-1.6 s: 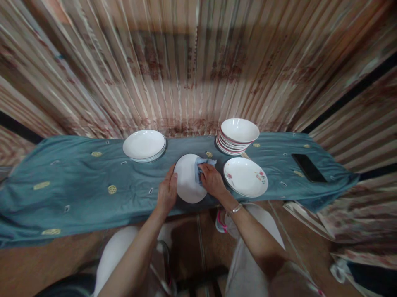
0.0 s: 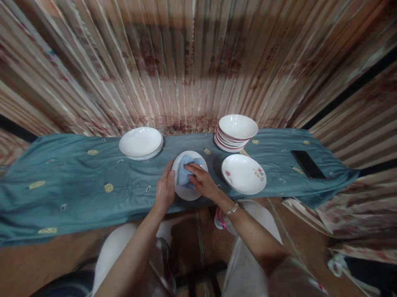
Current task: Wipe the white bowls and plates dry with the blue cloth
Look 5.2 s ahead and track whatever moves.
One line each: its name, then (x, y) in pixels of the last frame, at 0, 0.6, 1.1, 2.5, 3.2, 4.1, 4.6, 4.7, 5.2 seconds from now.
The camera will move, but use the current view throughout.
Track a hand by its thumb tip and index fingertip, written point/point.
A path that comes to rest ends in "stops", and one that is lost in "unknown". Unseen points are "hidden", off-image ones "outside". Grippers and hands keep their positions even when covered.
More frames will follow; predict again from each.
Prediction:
light blue cloth: (185, 171) (194, 180) (183, 186) (191, 159) (176, 166) (184, 192) (195, 191) (196, 188) (201, 170)
right hand: (189, 176)/(182, 169) (197, 185)/(190, 181) (185, 192)/(178, 190) (194, 160)/(191, 151) (177, 170)/(174, 161) (182, 193)/(177, 190) (197, 194)/(193, 196) (200, 191)/(195, 192) (203, 174)/(199, 175)

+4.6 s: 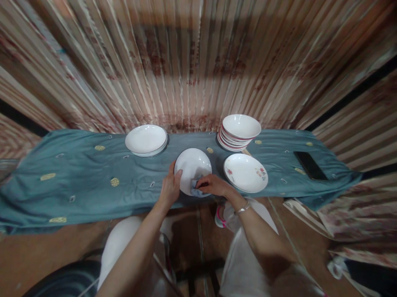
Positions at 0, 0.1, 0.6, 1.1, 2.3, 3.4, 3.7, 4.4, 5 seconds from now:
light blue cloth: (197, 187) (199, 185) (204, 168) (198, 157) (190, 182) (183, 170) (186, 182) (201, 178) (201, 159)
right hand: (199, 190)/(195, 192) (202, 188)/(197, 189) (205, 171)/(201, 172) (199, 159)/(195, 154) (193, 187)/(190, 189) (183, 176)/(180, 176) (188, 188)/(185, 190) (203, 182)/(201, 185) (201, 163)/(197, 162)

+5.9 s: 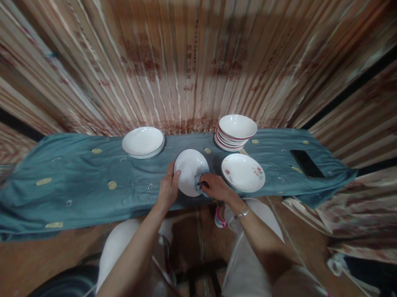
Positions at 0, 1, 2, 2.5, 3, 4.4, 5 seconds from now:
white shallow bowl: (191, 172) (193, 174) (191, 173) (192, 173) (190, 174) (187, 177) (190, 163)
light blue cloth: (200, 181) (184, 161) (196, 184) (184, 180) (194, 171) (211, 166) (218, 156)
left hand: (178, 170)/(176, 162) (179, 170)/(177, 161) (178, 170)/(176, 162) (178, 170)/(176, 162) (176, 172)/(174, 163) (192, 197)/(194, 192) (183, 168)/(183, 169)
right hand: (203, 186)/(199, 186) (185, 170)/(179, 162) (198, 185)/(197, 185) (185, 186)/(179, 179) (196, 178)/(190, 171) (213, 163)/(217, 165) (219, 156)/(217, 152)

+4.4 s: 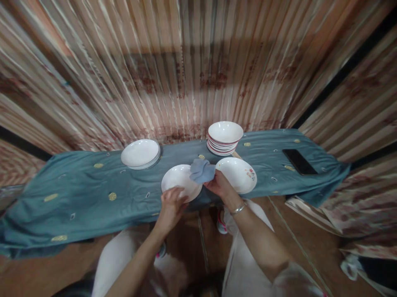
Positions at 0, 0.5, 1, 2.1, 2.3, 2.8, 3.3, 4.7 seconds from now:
white shallow bowl: (182, 183) (181, 170) (177, 166) (170, 164) stops
light blue cloth: (202, 171) (206, 161) (171, 162) (179, 152) (183, 156) (162, 160) (171, 149) (181, 152)
left hand: (187, 203)/(190, 197) (175, 175)/(176, 176) (165, 171)/(168, 170) unknown
right hand: (205, 168)/(208, 170) (207, 161)/(205, 158) (168, 176)/(166, 159) (179, 156)/(180, 145) (184, 156)/(186, 146) (159, 175)/(158, 160) (173, 158)/(171, 147) (182, 156)/(182, 146)

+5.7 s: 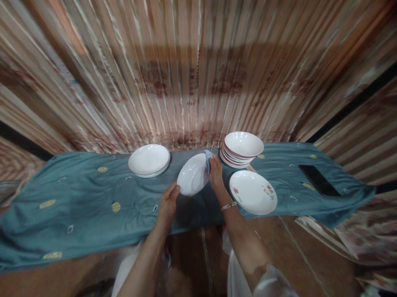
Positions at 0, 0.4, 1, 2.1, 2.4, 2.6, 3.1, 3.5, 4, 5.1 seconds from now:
white shallow bowl: (194, 174) (188, 178) (189, 178) (189, 178) (186, 180) (186, 178) (186, 179) (188, 178) (186, 179) (195, 173)
light blue cloth: (208, 160) (199, 161) (180, 170) (179, 172) (194, 164) (200, 168) (196, 163) (177, 174) (199, 168) (212, 163)
left hand: (181, 185)/(180, 182) (174, 178)/(176, 175) (173, 181)/(174, 179) (174, 183)/(173, 182) (173, 182)/(172, 182) (172, 182)/(171, 182) (173, 182)/(171, 183) (172, 183)/(172, 182) (172, 182)/(171, 183) (182, 189)/(181, 187)
right hand: (211, 158)/(206, 152) (201, 165)/(197, 153) (178, 187)/(174, 172) (176, 188)/(173, 172) (194, 172)/(194, 158) (202, 167)/(202, 158) (193, 175)/(196, 158) (175, 191)/(171, 174) (201, 168)/(200, 157) (213, 161)/(208, 155)

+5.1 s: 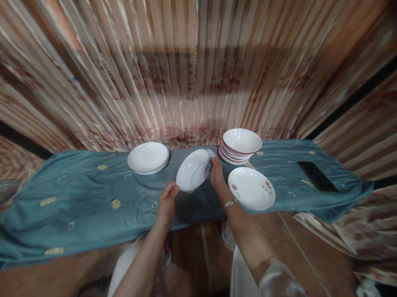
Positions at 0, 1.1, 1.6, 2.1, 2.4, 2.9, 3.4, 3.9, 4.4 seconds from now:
white shallow bowl: (194, 170) (187, 177) (188, 175) (184, 177) (184, 176) (186, 176) (182, 176) (178, 177) (176, 177)
light blue cloth: (210, 160) (197, 158) (174, 173) (195, 165) (201, 169) (178, 168) (192, 164) (194, 174) (188, 187)
left hand: (180, 185)/(180, 184) (176, 179)/(174, 177) (175, 181)/(174, 175) (172, 179)/(172, 180) (170, 179)/(169, 182) (171, 179)/(171, 180) (170, 179)/(169, 181) (163, 178)/(161, 181) (161, 177)/(160, 179)
right hand: (212, 157)/(207, 152) (199, 165)/(196, 152) (177, 188)/(170, 174) (197, 170)/(197, 155) (203, 168)/(203, 157) (177, 186)/(174, 168) (194, 169)/(193, 154) (192, 179)/(198, 167) (182, 202)/(193, 182)

